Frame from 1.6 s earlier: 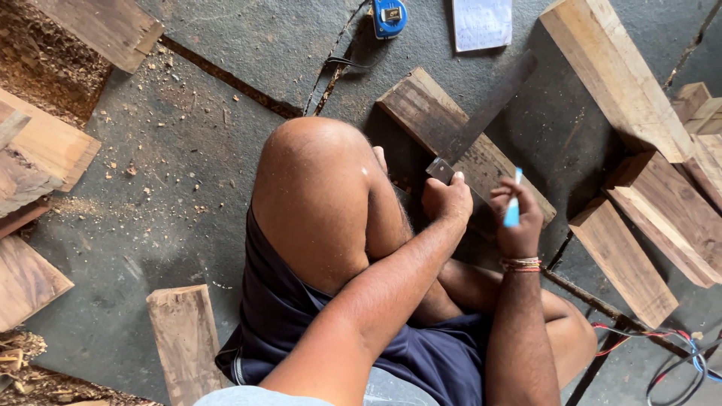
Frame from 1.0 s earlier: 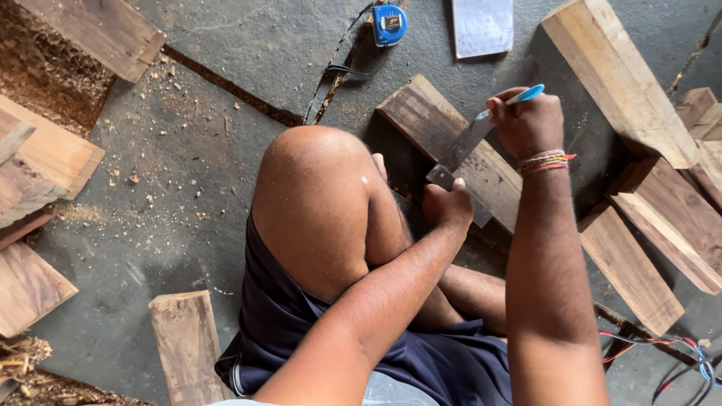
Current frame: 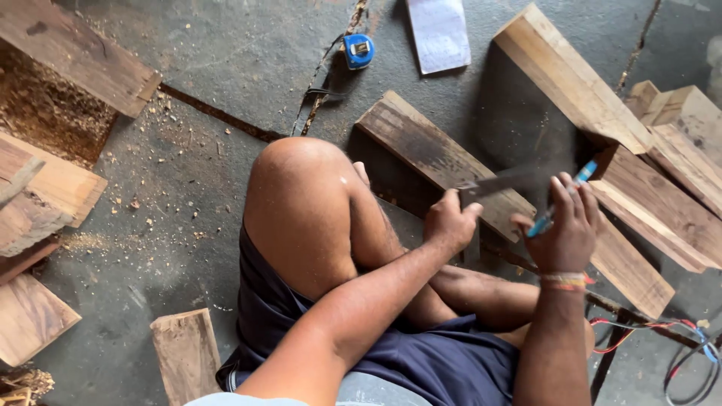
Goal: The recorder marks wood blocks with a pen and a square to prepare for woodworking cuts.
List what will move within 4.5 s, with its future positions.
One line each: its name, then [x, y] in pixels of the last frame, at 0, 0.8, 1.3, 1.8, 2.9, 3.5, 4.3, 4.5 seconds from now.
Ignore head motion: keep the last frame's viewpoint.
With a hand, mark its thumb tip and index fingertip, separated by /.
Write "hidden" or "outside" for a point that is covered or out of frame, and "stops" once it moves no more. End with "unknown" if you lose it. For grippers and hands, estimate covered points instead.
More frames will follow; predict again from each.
blue and white pen: [562, 200] [611, 277] [635, 319] [584, 277] [608, 298] [535, 243] [511, 232] [514, 234]
metal try square: [496, 184] [570, 245] [611, 274] [576, 236] [624, 258] [527, 200] [472, 198] [478, 193]
dark brown wood block: [444, 165] [451, 182] [466, 191] [454, 189] [434, 164] [414, 174] stops
left hand: [474, 201]/[455, 197] [426, 206]/[469, 172] [451, 191]/[478, 168] [443, 216]/[479, 168] [449, 146]/[423, 158] [477, 203]/[498, 167] [424, 222]/[446, 211] [425, 225]/[465, 221]
right hand: [510, 210]/[554, 180] [602, 280]/[603, 277] [641, 305]/[625, 316] [569, 267]/[584, 265] [584, 276]/[609, 283] [517, 229]/[538, 229] [503, 233]/[511, 224] [504, 238]/[514, 225]

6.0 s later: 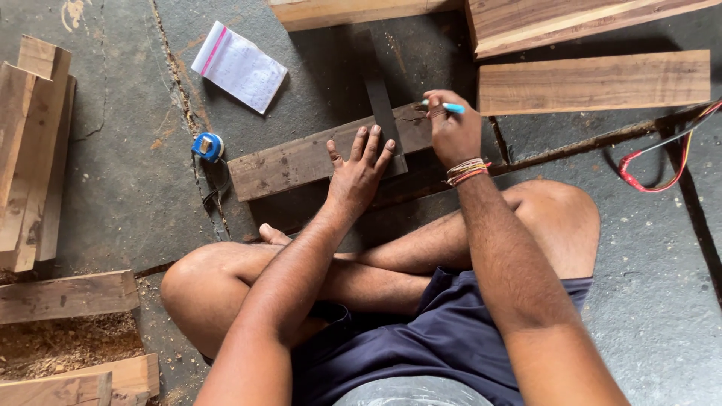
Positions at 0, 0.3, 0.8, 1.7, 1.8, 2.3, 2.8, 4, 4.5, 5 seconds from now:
blue and white pen: [442, 106] [411, 124] [430, 137] [415, 145] [409, 148] [401, 154] [405, 152] [404, 152] [380, 142] [411, 164]
metal try square: [384, 116] [382, 116] [373, 115] [358, 125] [355, 126] [353, 129] [355, 133] [357, 135] [356, 126] [360, 125]
left hand: [371, 172]/[392, 143] [372, 173]/[390, 143] [360, 176]/[381, 141] [343, 182]/[361, 147] [340, 183]/[358, 149] [338, 185]/[356, 150] [342, 185]/[357, 150] [343, 185]/[359, 150] [346, 180]/[362, 148] [347, 178]/[363, 147]
right hand: [427, 99]/[426, 98] [400, 121]/[398, 112] [414, 137]/[412, 131] [401, 147]/[403, 127] [391, 179]/[398, 135] [380, 195]/[396, 134] [378, 190]/[399, 131] [378, 191]/[399, 135] [366, 141]/[366, 128] [388, 159]/[388, 155]

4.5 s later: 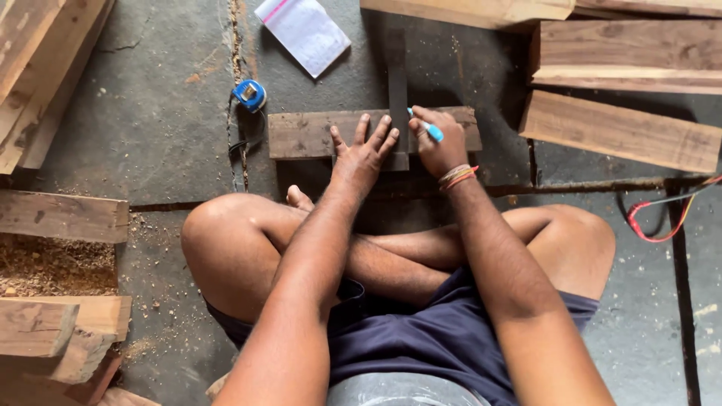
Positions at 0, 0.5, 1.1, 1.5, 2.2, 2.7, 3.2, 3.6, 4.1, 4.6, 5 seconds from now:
blue and white pen: [425, 125] [449, 153] [437, 144] [438, 142] [438, 142] [443, 153] [455, 116] [441, 115] [415, 145] [416, 141] [420, 138]
metal try square: [398, 107] [400, 108] [398, 105] [400, 105] [401, 105] [401, 103] [356, 90] [353, 118] [367, 113] [352, 111] [353, 109]
left hand: [371, 156]/[397, 129] [372, 156]/[397, 129] [367, 157]/[395, 126] [368, 157]/[396, 125] [368, 156]/[397, 124] [370, 156]/[399, 124] [366, 130]/[364, 120] [382, 153]/[381, 162] [388, 150]/[393, 160] [373, 139]/[379, 152] [374, 137]/[380, 151]
right hand: [413, 120]/[415, 109] [430, 142]/[429, 139] [403, 173]/[432, 133] [404, 171]/[432, 133] [404, 171]/[432, 131] [426, 141]/[422, 148] [433, 129]/[449, 96] [425, 161]/[427, 105] [401, 178]/[403, 141] [407, 166]/[405, 142] [409, 164]/[410, 139]

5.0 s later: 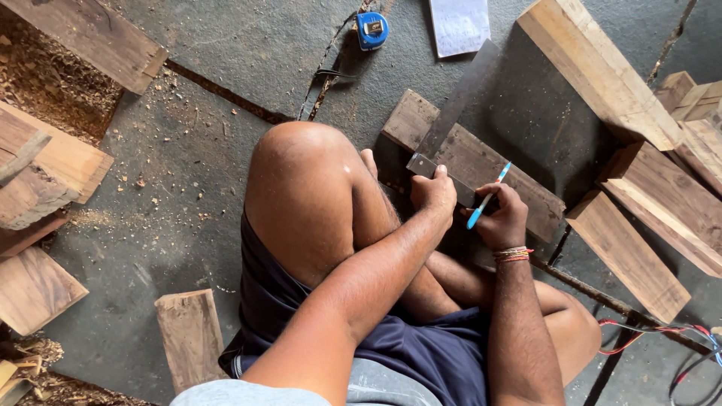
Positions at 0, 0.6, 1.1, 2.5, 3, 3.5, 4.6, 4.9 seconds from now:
blue and white pen: [489, 195] [489, 191] [443, 117] [492, 183] [495, 185] [499, 187] [507, 158] [455, 116]
metal try square: [440, 130] [441, 127] [451, 112] [452, 128] [452, 126] [454, 126] [455, 127] [441, 145]
left hand: [443, 165]/[433, 179] [445, 163]/[436, 177] [445, 164]/[438, 176] [455, 167]/[448, 180] [452, 162]/[450, 178] [455, 163]/[455, 180] [456, 161]/[458, 181] [456, 159]/[456, 175]
right hand: [462, 210]/[480, 191] [464, 205]/[481, 187] [426, 122]/[426, 130] [465, 201]/[477, 172] [468, 202]/[484, 180] [469, 203]/[484, 182] [503, 152]/[492, 142] [446, 121]/[441, 127]

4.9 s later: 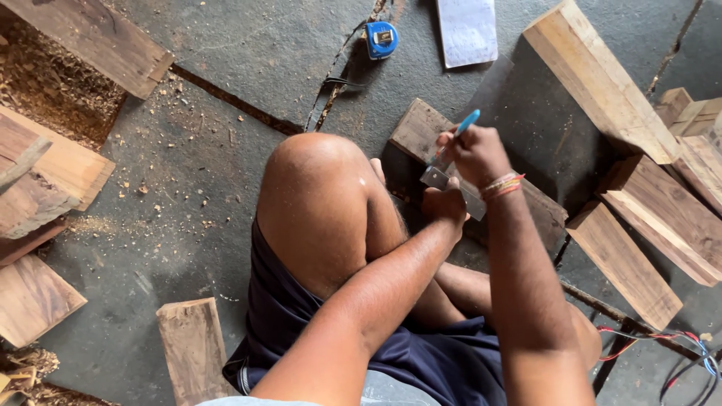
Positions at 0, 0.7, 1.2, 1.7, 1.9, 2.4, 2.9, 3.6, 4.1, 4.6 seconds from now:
blue and white pen: [457, 133] [509, 149] [613, 276] [527, 229] [523, 228] [588, 239] [657, 354] [592, 147] [572, 141] [574, 189]
metal try square: [442, 161] [454, 141] [518, 160] [252, 2] [255, 42] [284, 67] [332, 33] stops
dark brown wood block: [477, 171] [477, 171] [477, 171] [467, 205] [473, 222] [513, 213] [672, 320] [658, 283] stops
pale wood block: [601, 82] [601, 82] [601, 82] [601, 82] [601, 82] [601, 82] [601, 82] [603, 144] [597, 156] [636, 219]
left hand: [456, 175]/[455, 190] [456, 176]/[455, 191] [489, 183]/[472, 185] [266, 30]/[274, 38] [259, 81]/[255, 75] [276, 68]/[261, 80] [403, 111]/[396, 104] [404, 119]/[397, 120] [421, 129]/[414, 125] [486, 208]/[508, 171]
right hand: [448, 138]/[443, 143] [492, 140]/[491, 133] [621, 261]/[617, 252] [490, 236]/[528, 215] [473, 264]/[519, 214] [522, 258]/[588, 231] [687, 304]/[654, 315] [567, 142]/[587, 140] [570, 147]/[569, 140] [562, 195]/[569, 179]

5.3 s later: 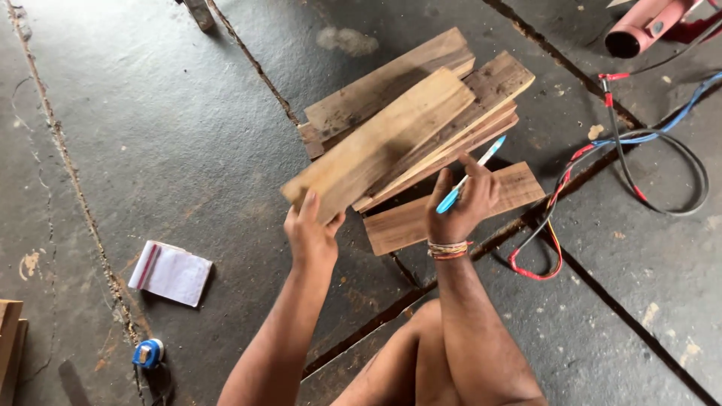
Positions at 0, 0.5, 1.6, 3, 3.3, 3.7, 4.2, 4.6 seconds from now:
blue and white pen: [470, 175] [468, 170] [492, 178] [537, 178] [536, 178] [472, 165] [284, 313] [267, 343]
dark brown wood block: [457, 122] [457, 122] [433, 62] [432, 82] [432, 82] [432, 82] hidden hidden
pale wood block: [378, 144] [410, 79] [471, 74] [471, 74] [471, 74] [471, 74] hidden hidden
reddish wood block with pale edge: [446, 151] [446, 151] [446, 151] [396, 68] [361, 85] [361, 85] hidden hidden
reddish brown wood block: [449, 159] [449, 159] [449, 159] [449, 159] [449, 144] [416, 171] [277, 338] [266, 373]
left hand: [312, 194]/[314, 192] [324, 135]/[286, 134] [373, 142]/[348, 80] [365, 140]/[364, 76] [414, 178]/[420, 153] [375, 223]/[355, 169] [238, 403]/[250, 359] outside/[232, 391]
right hand: [448, 167]/[462, 158] [444, 166]/[461, 153] [473, 168]/[487, 161] [521, 166]/[537, 159] [523, 166]/[537, 158] [456, 161]/[467, 148] [298, 348]/[280, 323] [279, 354]/[263, 353]

